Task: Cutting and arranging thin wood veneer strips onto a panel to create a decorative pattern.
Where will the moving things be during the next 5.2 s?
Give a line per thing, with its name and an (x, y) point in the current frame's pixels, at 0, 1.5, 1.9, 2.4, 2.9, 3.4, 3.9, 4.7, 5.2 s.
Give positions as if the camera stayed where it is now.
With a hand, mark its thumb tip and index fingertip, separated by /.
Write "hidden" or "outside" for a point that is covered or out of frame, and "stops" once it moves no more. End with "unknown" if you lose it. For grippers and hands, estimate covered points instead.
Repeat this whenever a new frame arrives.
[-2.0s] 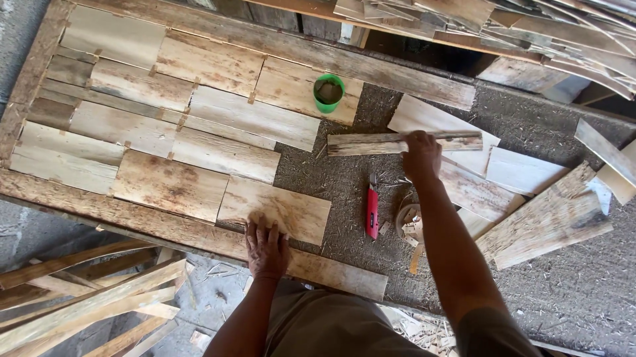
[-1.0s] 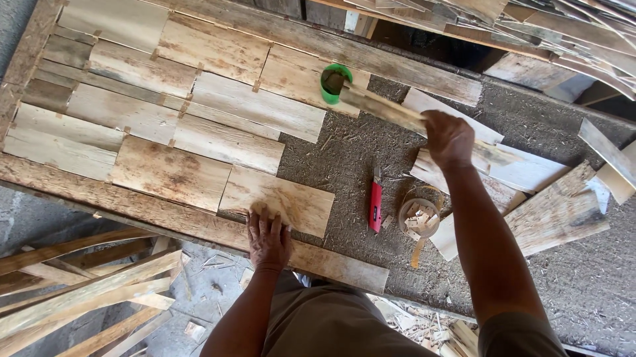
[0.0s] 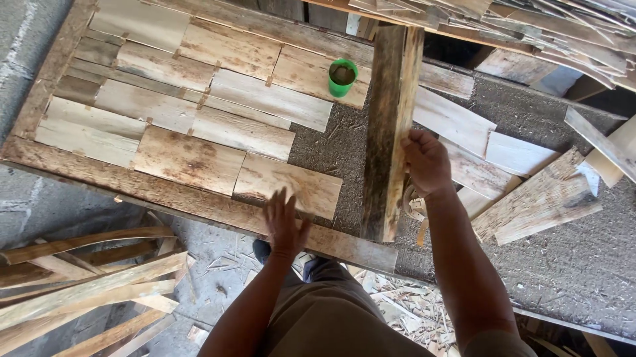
narrow pale veneer strip: (402, 134) (385, 186) (415, 195) (457, 199) (408, 186) (340, 200) (299, 200) (289, 206) (275, 188)
dark gray veneer strip: (381, 134) (361, 185) (351, 172) (387, 119) (379, 122) stops
left hand: (309, 210)/(291, 193) (355, 195)/(367, 200) (346, 178)/(346, 177) (387, 132)/(383, 124) (398, 197)/(398, 197) (334, 209)/(338, 209) (294, 216)/(296, 218) (282, 223)/(285, 225) (288, 246)/(289, 250)
right hand: (406, 139)/(401, 137) (384, 185)/(369, 186) (414, 193)/(405, 190) (453, 214)/(437, 214) (410, 198)/(402, 196) (342, 210)/(337, 196) (303, 219)/(303, 203) (292, 225)/(289, 212) (280, 217)/(277, 207)

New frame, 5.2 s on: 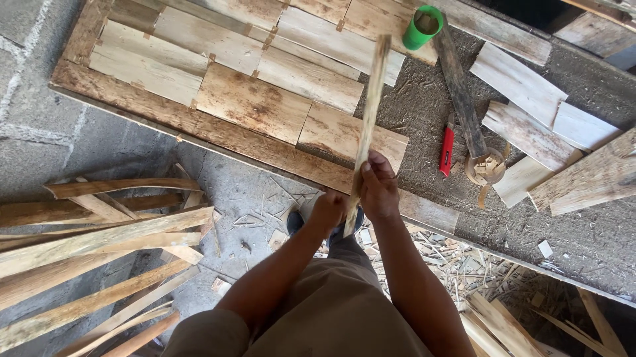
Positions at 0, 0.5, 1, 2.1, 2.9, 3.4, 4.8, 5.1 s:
narrow pale veneer strip: (367, 136) (409, 134) (401, 157) (373, 169) (372, 169) stops
left hand: (348, 202)/(348, 207) (329, 185)/(329, 176) (326, 182)/(327, 174) (331, 180)/(325, 156) (328, 182)/(332, 156) (326, 181)/(335, 155) (328, 179)/(333, 158) (324, 183)/(333, 155)
right hand: (366, 166)/(364, 156) (409, 143)/(412, 132) (402, 157)/(401, 155) (375, 173)/(373, 160) (407, 174)/(410, 175) (432, 162)/(442, 153) (446, 162)/(447, 139) (422, 157)/(420, 159)

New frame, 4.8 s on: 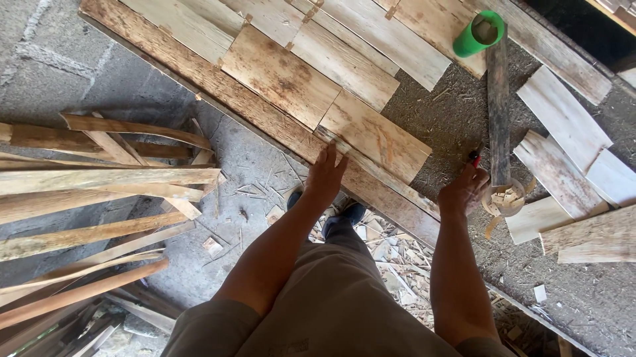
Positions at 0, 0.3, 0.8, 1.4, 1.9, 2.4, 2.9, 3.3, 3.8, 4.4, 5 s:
orange-streaked rectangular veneer piece: (376, 136) (376, 136) (376, 136) (376, 136) (377, 133) (378, 134) (388, 133) (412, 114) stops
right hand: (461, 188)/(469, 165) (438, 177)/(435, 178) (418, 185)/(416, 184) (414, 185)/(415, 183) (417, 162)/(422, 170) (421, 164)/(419, 170) (429, 165)/(427, 170) (445, 152)/(444, 157) (396, 185)/(402, 178) (404, 176)/(402, 178) (404, 175)/(403, 176)

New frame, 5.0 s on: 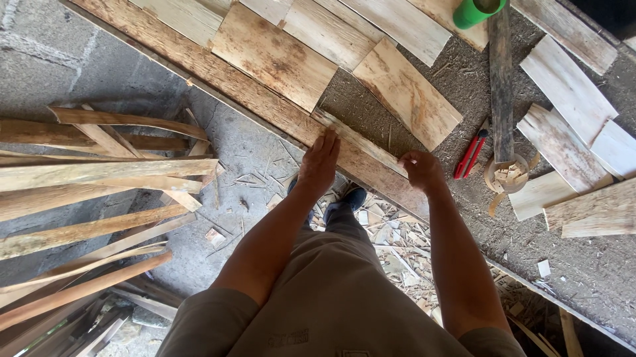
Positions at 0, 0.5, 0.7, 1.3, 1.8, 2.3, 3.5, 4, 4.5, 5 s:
orange-streaked rectangular veneer piece: (407, 94) (407, 94) (407, 94) (406, 94) (400, 91) (400, 92) (364, 117) stops
right hand: (402, 162)/(401, 164) (403, 160)/(401, 163) (399, 162)/(402, 163) (416, 145)/(452, 108) (414, 149)/(442, 99) (417, 150)/(443, 95) (391, 166)/(402, 119) (391, 166)/(401, 119) (390, 167)/(397, 119) (389, 168)/(396, 121)

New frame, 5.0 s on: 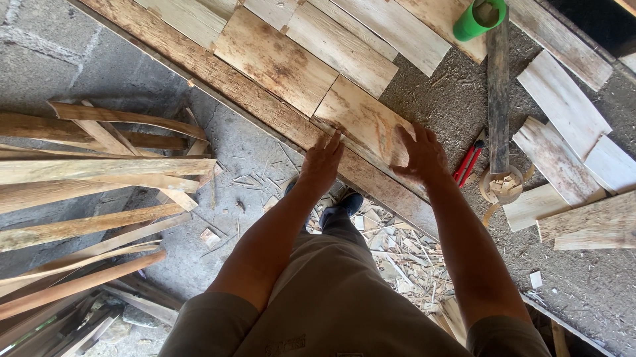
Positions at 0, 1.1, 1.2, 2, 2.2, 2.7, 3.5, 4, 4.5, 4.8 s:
left hand: (330, 166)/(340, 140) (329, 165)/(341, 140) (329, 165)/(341, 140) (329, 166)/(341, 140) (329, 166)/(341, 141) (329, 165)/(340, 141) (354, 159)/(366, 143) (355, 159)/(364, 133) (363, 169)/(375, 158) (363, 169)/(380, 157)
right hand: (390, 172)/(399, 125) (421, 153)/(428, 157) (418, 157)/(426, 164) (409, 158)/(417, 155) (380, 161)/(384, 143) (366, 167)/(376, 141) (370, 167)/(379, 145) (373, 169)/(380, 146) (372, 165)/(381, 147) (376, 163)/(396, 145)

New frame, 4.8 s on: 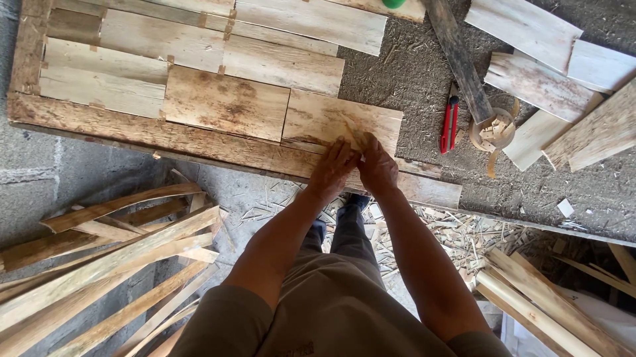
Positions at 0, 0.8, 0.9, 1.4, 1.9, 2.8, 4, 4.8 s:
red utility knife: (449, 123) (451, 115) (451, 116) (426, 155) (413, 162) (410, 161) (422, 155) (418, 152)
right hand: (356, 157)/(367, 133) (435, 132)/(462, 116) (438, 130)/(461, 117) (416, 167)/(420, 159) (411, 168)/(411, 160) (408, 169)/(408, 157) (414, 162)/(427, 156) (393, 175)/(398, 151)

